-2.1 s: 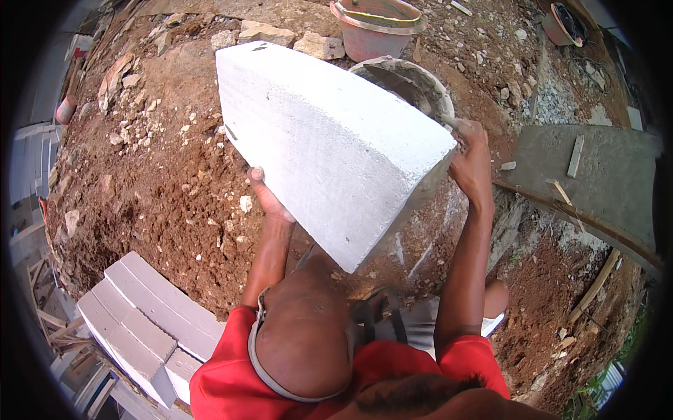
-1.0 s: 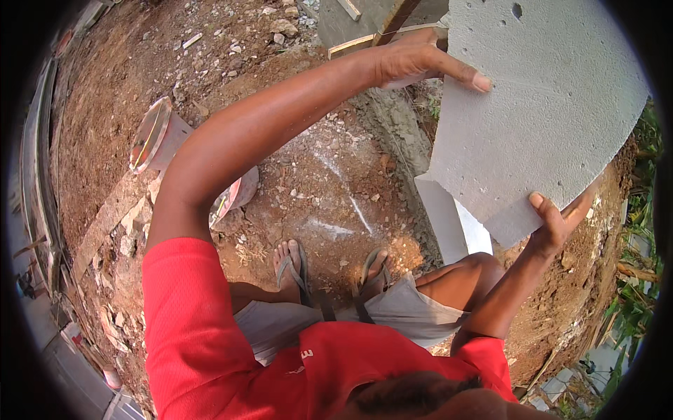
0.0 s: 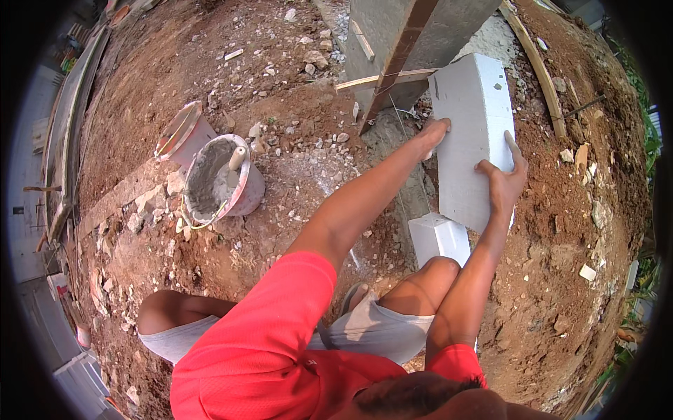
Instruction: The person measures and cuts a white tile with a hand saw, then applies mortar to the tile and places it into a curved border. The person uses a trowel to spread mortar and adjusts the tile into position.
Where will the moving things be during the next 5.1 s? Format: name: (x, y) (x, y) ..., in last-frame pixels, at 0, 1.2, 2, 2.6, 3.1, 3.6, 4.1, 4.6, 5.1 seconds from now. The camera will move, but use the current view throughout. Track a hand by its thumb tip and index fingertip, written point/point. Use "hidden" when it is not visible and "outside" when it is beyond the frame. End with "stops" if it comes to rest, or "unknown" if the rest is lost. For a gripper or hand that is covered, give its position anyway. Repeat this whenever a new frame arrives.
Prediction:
white concrete block: (473, 136) (437, 144) (434, 146) (426, 145) (424, 146) (418, 142) (418, 159) (423, 160) (431, 159)
left hand: (450, 126)/(452, 125) (411, 125)/(389, 133) (448, 121)/(421, 101) (447, 140)/(422, 105) (398, 166)/(386, 161) (406, 162)/(402, 158) (406, 171)/(397, 163) (410, 167)/(399, 166) (430, 128)/(389, 125)
right hand: (482, 165)/(507, 133) (450, 161)/(466, 137) (442, 161)/(460, 136) (432, 164)/(451, 143) (428, 170)/(455, 142) (414, 164)/(444, 138) (417, 170)/(443, 139) (418, 171)/(446, 142) (444, 182)/(469, 159)

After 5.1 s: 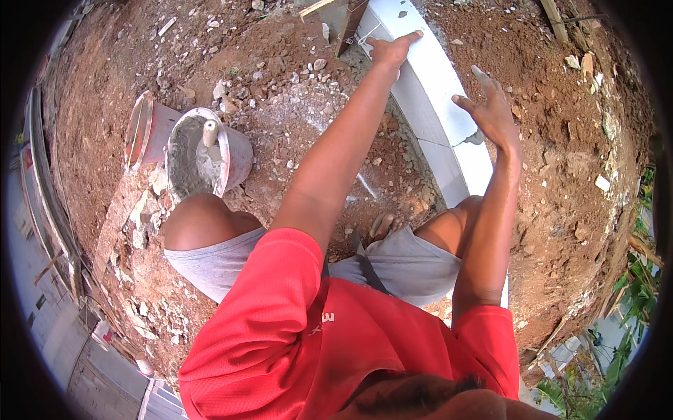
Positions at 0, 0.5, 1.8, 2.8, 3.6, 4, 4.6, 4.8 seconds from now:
white concrete block: (423, 68) (403, 56) (419, 74) (402, 63) (395, 63) (402, 66) (406, 73) (410, 73)
left hand: (416, 36)/(363, 40) (414, 34)/(390, 43) (440, 70)/(375, 50) (440, 72)/(377, 59) (439, 74)/(381, 66) stops
right hand: (450, 97)/(472, 66) (428, 106)/(438, 56) (457, 129)/(469, 100) (436, 95)/(459, 75) (437, 92)/(458, 73) (443, 94)/(462, 74) (451, 114)/(468, 89) (452, 113)/(467, 91)

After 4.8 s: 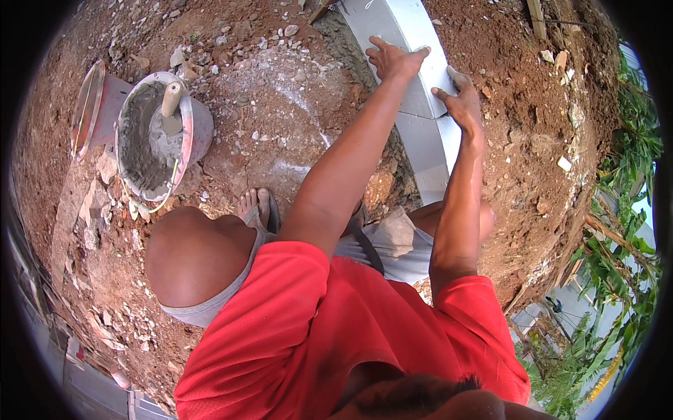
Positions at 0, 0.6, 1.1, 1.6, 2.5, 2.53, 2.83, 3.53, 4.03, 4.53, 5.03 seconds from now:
white concrete block: (402, 44) (411, 54) (415, 57) (416, 46) (418, 50) (417, 52) (417, 49) (420, 48) (396, 36) (402, 48) (387, 45)
left hand: (429, 52)/(365, 40) (425, 51)/(358, 40) (420, 50)/(355, 42) (421, 55)/(353, 42) (421, 65)/(356, 55) (419, 65)/(355, 56) (421, 61)/(364, 57) (317, 7)/(303, 8) outside (318, 1)/outside (317, 2)/outside
right hand: (434, 88)/(449, 68) (482, 125)/(475, 136) (479, 133)/(472, 138) (469, 129)/(464, 138) (464, 124)/(458, 131) (465, 126)/(458, 132) (465, 126)/(460, 129) (459, 91)/(468, 86) (382, 51)/(414, 18) (392, 64)/(421, 23) (394, 63)/(418, 22)

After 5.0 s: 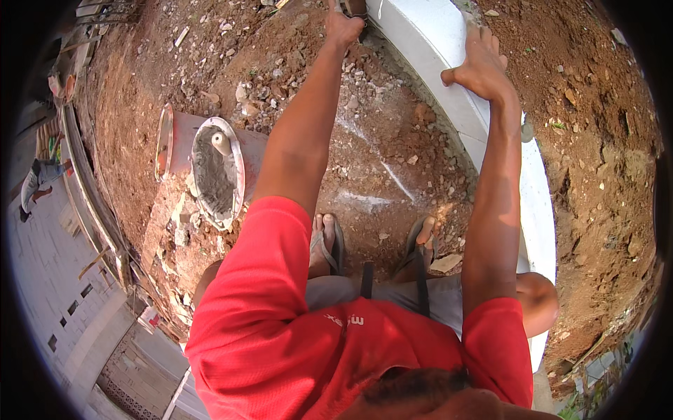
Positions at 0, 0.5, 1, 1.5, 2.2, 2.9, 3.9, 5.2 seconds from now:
white concrete block: (442, 58) (454, 64) (450, 58) stops
pink bucket of mortar: (225, 171) (225, 171) (225, 171) (214, 185) (233, 198) (237, 190) (256, 193) (248, 187)
trowel with wooden handle: (222, 146) (222, 146) (222, 146) (228, 158) (286, 160) (298, 205) (328, 190) (503, 127)
left hand: (363, 20)/(336, 1) (319, 57)/(319, 9) (189, 179)/(185, 180) (197, 166)/(205, 159) (231, 160)/(230, 161) (238, 144)/(237, 138) (232, 126)/(234, 120) (237, 126)/(238, 118)
right hand: (451, 80)/(468, 23) (455, 75)/(496, 22) (323, 160)/(314, 141) (235, 136)/(252, 105) (312, 167)/(326, 151) (305, 209)/(317, 212) (346, 204)/(349, 207) (512, 134)/(512, 152)

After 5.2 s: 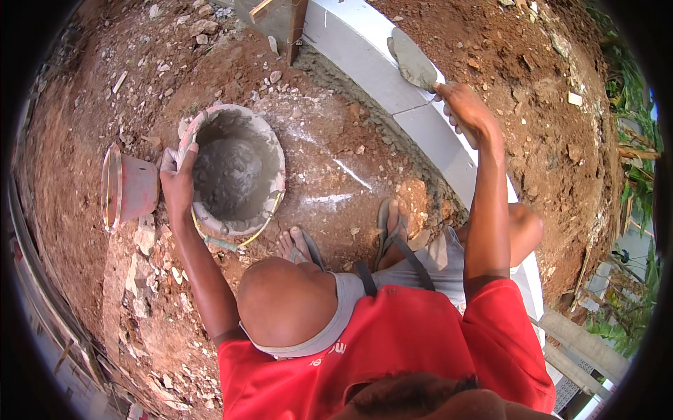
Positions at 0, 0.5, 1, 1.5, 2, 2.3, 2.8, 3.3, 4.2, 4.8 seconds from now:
trowel with wooden handle: (429, 80) (460, 135) (480, 147) (447, 110) (481, 163) (414, 93) (423, 71) (429, 91) (373, 92) (429, 150)
right hand: (436, 88)/(439, 105) (467, 144)/(468, 160) (486, 138)/(477, 151) (447, 111)/(449, 128) (480, 161)/(478, 173) (413, 86)/(411, 100) (431, 82)/(437, 95) (433, 102)/(443, 107) (352, 109)/(364, 110) (404, 158)/(413, 163)

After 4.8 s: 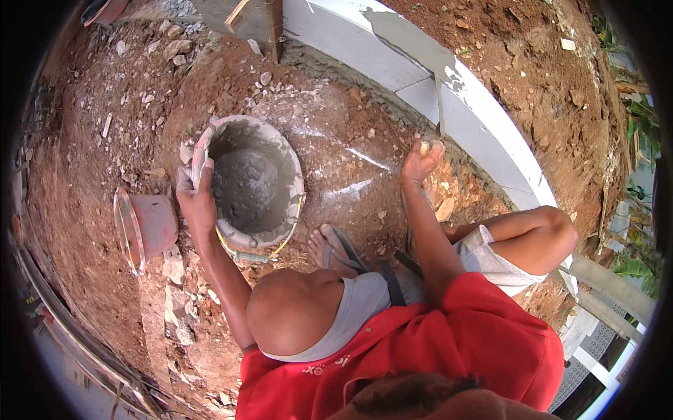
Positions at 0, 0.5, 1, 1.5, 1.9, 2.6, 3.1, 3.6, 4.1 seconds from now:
trowel with wooden handle: (439, 121) (423, 37) (434, 16) (413, 11) (442, 88) (349, 31) (479, 109) (378, 105) (387, 103)
right hand: (415, 133)/(424, 136) (436, 51)/(449, 62) (443, 23)/(448, 31) (426, 14)/(437, 32) (440, 78)/(429, 85) (340, 21)/(347, 38) (483, 108)/(479, 123) (389, 132)/(398, 126) (378, 113)/(391, 112)

